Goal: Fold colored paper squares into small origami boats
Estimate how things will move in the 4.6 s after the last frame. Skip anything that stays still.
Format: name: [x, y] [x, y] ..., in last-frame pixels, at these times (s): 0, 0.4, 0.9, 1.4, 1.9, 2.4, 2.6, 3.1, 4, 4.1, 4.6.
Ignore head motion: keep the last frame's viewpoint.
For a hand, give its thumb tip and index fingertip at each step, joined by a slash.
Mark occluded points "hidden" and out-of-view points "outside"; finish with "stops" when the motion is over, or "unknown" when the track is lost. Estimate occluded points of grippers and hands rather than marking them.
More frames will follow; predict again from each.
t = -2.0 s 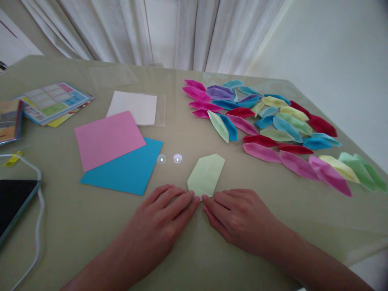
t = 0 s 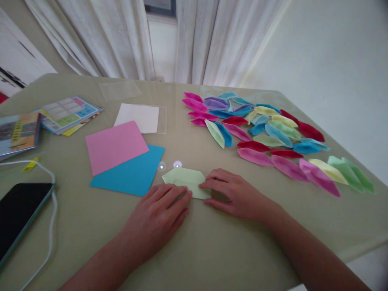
light green folded paper boat: [187, 182] [183, 183] [182, 182] [182, 182] [182, 182] [182, 182] [182, 182] [182, 182] [179, 185] stops
left hand: [187, 206]/[193, 196] [187, 203]/[190, 196] [184, 209]/[197, 200] [181, 209]/[197, 199] [184, 210]/[197, 198] [183, 209]/[198, 195] [184, 209]/[197, 196] [190, 211]/[198, 198] [189, 203]/[191, 203] stops
right hand: [207, 201]/[201, 190] [205, 197]/[202, 197] [200, 191]/[201, 191] [205, 195]/[201, 195] [208, 197]/[205, 198] [207, 198]/[205, 198] [206, 197]/[206, 197] [206, 197]/[206, 197] [204, 202]/[201, 204] stops

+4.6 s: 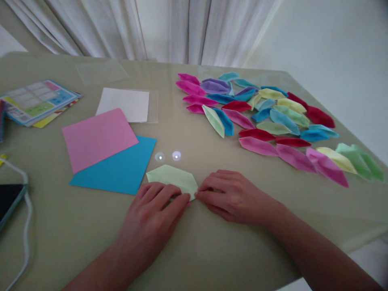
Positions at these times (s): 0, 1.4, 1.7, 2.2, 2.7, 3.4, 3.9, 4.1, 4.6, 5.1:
light green folded paper boat: [173, 180] [173, 182] [173, 182] [178, 185] [179, 184] [186, 195] [193, 204] [193, 200] [198, 208] [203, 217]
left hand: [185, 202]/[190, 199] [187, 220]/[191, 199] [189, 222]/[190, 200] [165, 189]/[159, 173] [162, 186]/[162, 174] [167, 188]/[172, 185] [177, 206]/[186, 184] [176, 211]/[186, 179] [178, 213]/[184, 194] [181, 215]/[188, 218]
right hand: [202, 198]/[200, 200] [199, 204]/[202, 202] [200, 204]/[204, 204] [198, 202]/[208, 201] [199, 191]/[195, 173] [200, 188]/[195, 176] [200, 195]/[201, 195] [202, 191]/[205, 193] [210, 198]/[212, 198] [205, 212]/[204, 198]

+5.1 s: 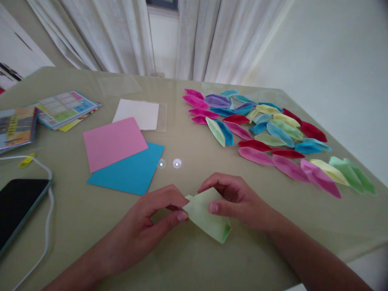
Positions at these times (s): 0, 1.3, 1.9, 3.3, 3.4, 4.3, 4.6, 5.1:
light green folded paper boat: [206, 215] [208, 210] [203, 211] [190, 185] [190, 185] [190, 214] [190, 222] [195, 230]
left hand: [186, 213]/[192, 216] [192, 210]/[193, 198] [187, 202]/[181, 198] [177, 185]/[170, 175] [176, 185]/[170, 172] [185, 206]/[187, 189] [187, 206]/[191, 194] [188, 206]/[194, 199]
right hand: [207, 209]/[206, 199] [197, 214]/[204, 208] [202, 201]/[202, 194] [206, 188]/[205, 177] [208, 185]/[207, 175] [202, 204]/[200, 185] [203, 207]/[199, 192] [204, 196]/[200, 192]

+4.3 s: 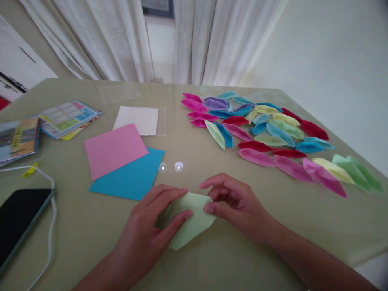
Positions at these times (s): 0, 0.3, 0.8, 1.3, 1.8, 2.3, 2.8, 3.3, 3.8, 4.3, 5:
light green folded paper boat: [192, 219] [192, 228] [197, 236] [194, 239] [191, 237] [194, 244] [195, 249] [187, 252] [186, 260] [187, 264] [187, 254]
left hand: [187, 211]/[189, 194] [189, 211]/[192, 198] [189, 211]/[195, 204] [186, 212]/[199, 207] [184, 212]/[198, 212] [192, 215]/[194, 217] [194, 217]/[198, 217] [195, 224]/[199, 228] [197, 234]/[206, 217] [200, 236]/[208, 235] [190, 221]/[193, 227]
right hand: [204, 209]/[201, 190] [205, 212]/[200, 196] [206, 200]/[201, 196] [203, 199]/[200, 195] [203, 199]/[200, 196] [208, 209]/[197, 204] [213, 224]/[209, 211] [208, 225]/[210, 222] [205, 236]/[212, 231] [203, 240]/[210, 234] [208, 227]/[206, 218]

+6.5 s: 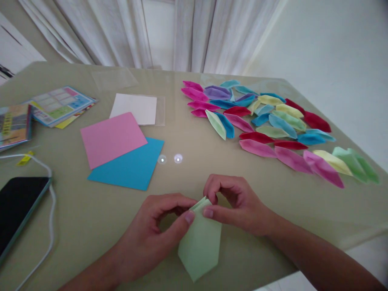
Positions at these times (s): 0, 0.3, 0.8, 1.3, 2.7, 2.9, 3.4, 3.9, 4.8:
light green folded paper boat: [201, 238] [205, 237] [209, 243] [198, 208] [194, 166] [194, 165] [194, 161] [191, 167] [188, 173]
left hand: [196, 213]/[206, 208] [196, 209]/[206, 205] [199, 215]/[207, 214] [183, 185]/[183, 187] [167, 173]/[164, 163] [168, 174]/[165, 166] [171, 177]/[170, 172] [168, 177]/[169, 176] [171, 179]/[171, 178]
right hand: [204, 216]/[212, 208] [203, 209]/[207, 196] [200, 202]/[204, 206] [197, 204]/[200, 202] [217, 159]/[216, 171] [217, 160]/[216, 172] [216, 165]/[214, 156] [213, 173]/[208, 168] [208, 176]/[205, 174]

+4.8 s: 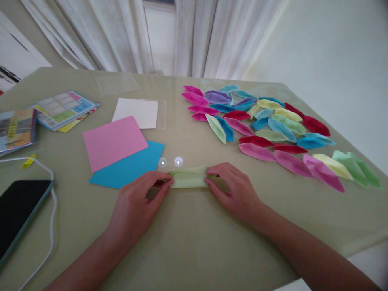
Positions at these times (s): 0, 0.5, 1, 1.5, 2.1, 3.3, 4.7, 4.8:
left hand: [171, 183]/[172, 181] [170, 188]/[177, 184] [171, 182]/[173, 183] [173, 186]/[170, 189] [175, 193]/[176, 192] [173, 188]/[173, 193] [171, 185]/[162, 177] [171, 185]/[162, 178]
right hand: [208, 179]/[206, 177] [204, 186]/[201, 180] [208, 182]/[202, 176] [205, 185]/[206, 182] [205, 187]/[205, 187] [212, 177]/[214, 187] [211, 183]/[211, 182] [210, 184]/[211, 183]

